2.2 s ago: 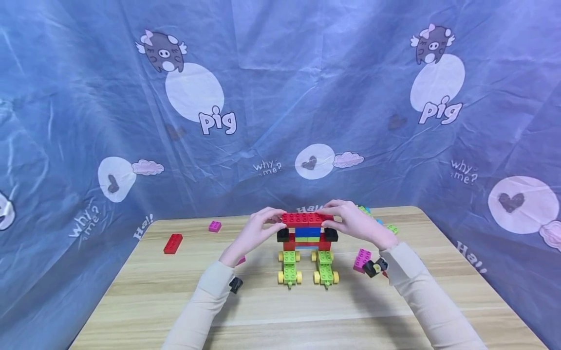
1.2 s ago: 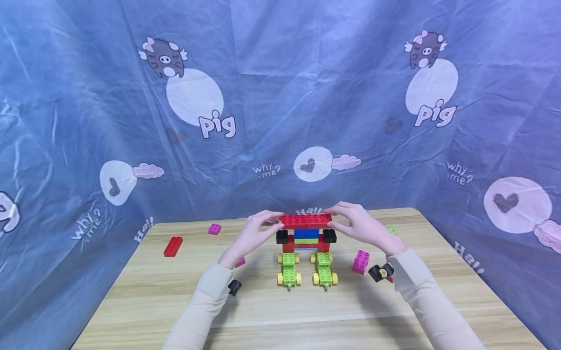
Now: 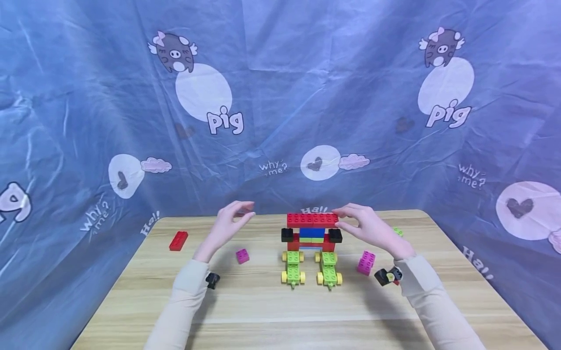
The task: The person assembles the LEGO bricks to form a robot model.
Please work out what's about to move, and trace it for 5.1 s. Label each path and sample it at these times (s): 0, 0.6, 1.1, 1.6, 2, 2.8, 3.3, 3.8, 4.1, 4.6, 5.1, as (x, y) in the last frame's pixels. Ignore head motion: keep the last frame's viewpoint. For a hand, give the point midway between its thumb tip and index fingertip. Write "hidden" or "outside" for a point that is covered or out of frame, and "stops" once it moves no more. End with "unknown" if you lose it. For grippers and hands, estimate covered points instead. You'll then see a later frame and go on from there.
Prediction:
red 2x4 brick: (179, 240) (182, 239) (185, 239) (190, 240) (193, 241) (193, 242) (196, 241) (201, 233) (211, 227) (226, 219) (242, 210)
left hand: (258, 211) (205, 224) (194, 239) (195, 244) (196, 244) (190, 248) (192, 244) (196, 236) (205, 230) (221, 223) (236, 214)

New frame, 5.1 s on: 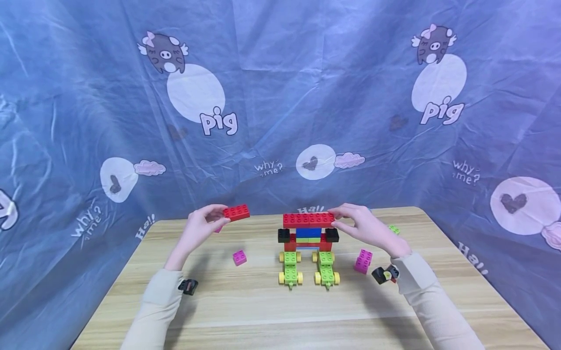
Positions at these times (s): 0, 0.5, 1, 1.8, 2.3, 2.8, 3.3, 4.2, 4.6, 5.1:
red 2x4 brick: (237, 212) (257, 207) (281, 206) (301, 211) (306, 212) stops
left hand: (232, 216) (252, 209) (277, 208) (298, 212) (303, 214) stops
right hand: (335, 221) (335, 221) (335, 221) (336, 221) (336, 221) (336, 221) (336, 220) (327, 215) stops

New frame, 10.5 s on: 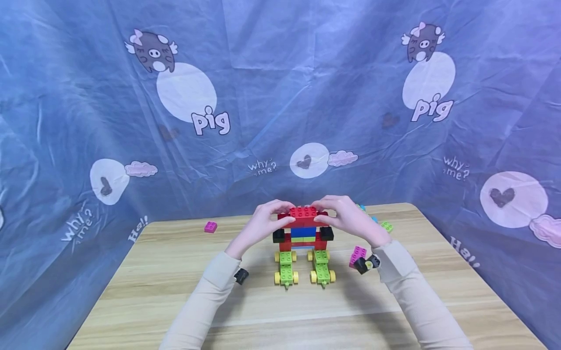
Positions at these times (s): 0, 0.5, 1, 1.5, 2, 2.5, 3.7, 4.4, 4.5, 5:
pink 2x2 brick: hidden hidden (235, 258) (235, 258) (235, 258) (235, 256) (236, 256) (244, 242) (245, 240) (252, 231)
left hand: (301, 216) (300, 215) (285, 217) (260, 236) (243, 252) (240, 260) (240, 260) (247, 245) (249, 242) (254, 234)

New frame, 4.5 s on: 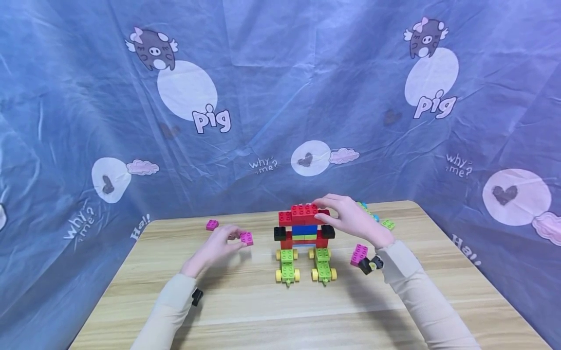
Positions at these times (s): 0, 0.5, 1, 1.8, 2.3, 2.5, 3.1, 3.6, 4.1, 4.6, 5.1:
pink 2x2 brick: (246, 238) (253, 229) (259, 219) (273, 212) (275, 211) stops
left hand: (250, 241) (255, 232) (264, 221) (277, 214) (279, 214) (281, 214) (284, 215) stops

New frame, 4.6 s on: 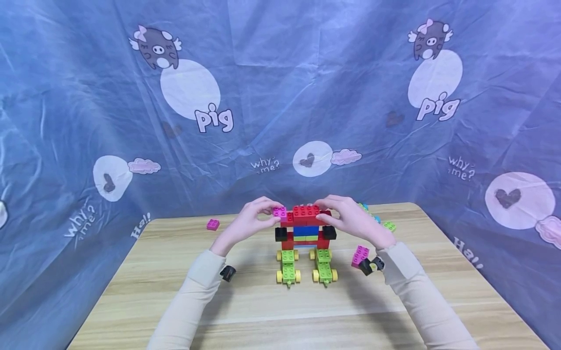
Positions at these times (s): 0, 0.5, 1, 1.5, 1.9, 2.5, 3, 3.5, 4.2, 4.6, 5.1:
pink 2x2 brick: (213, 225) (213, 225) (213, 225) (213, 225) (213, 225) (213, 225) (214, 225) (215, 228) (215, 236) stops
left hand: (287, 215) (287, 216) (287, 216) (280, 214) (264, 213) (232, 214) (222, 224) (220, 232) (221, 241) stops
right hand: (321, 214) (321, 215) (321, 215) (321, 214) (321, 214) (321, 215) (322, 215) (321, 215) (321, 214) (315, 214) (303, 215)

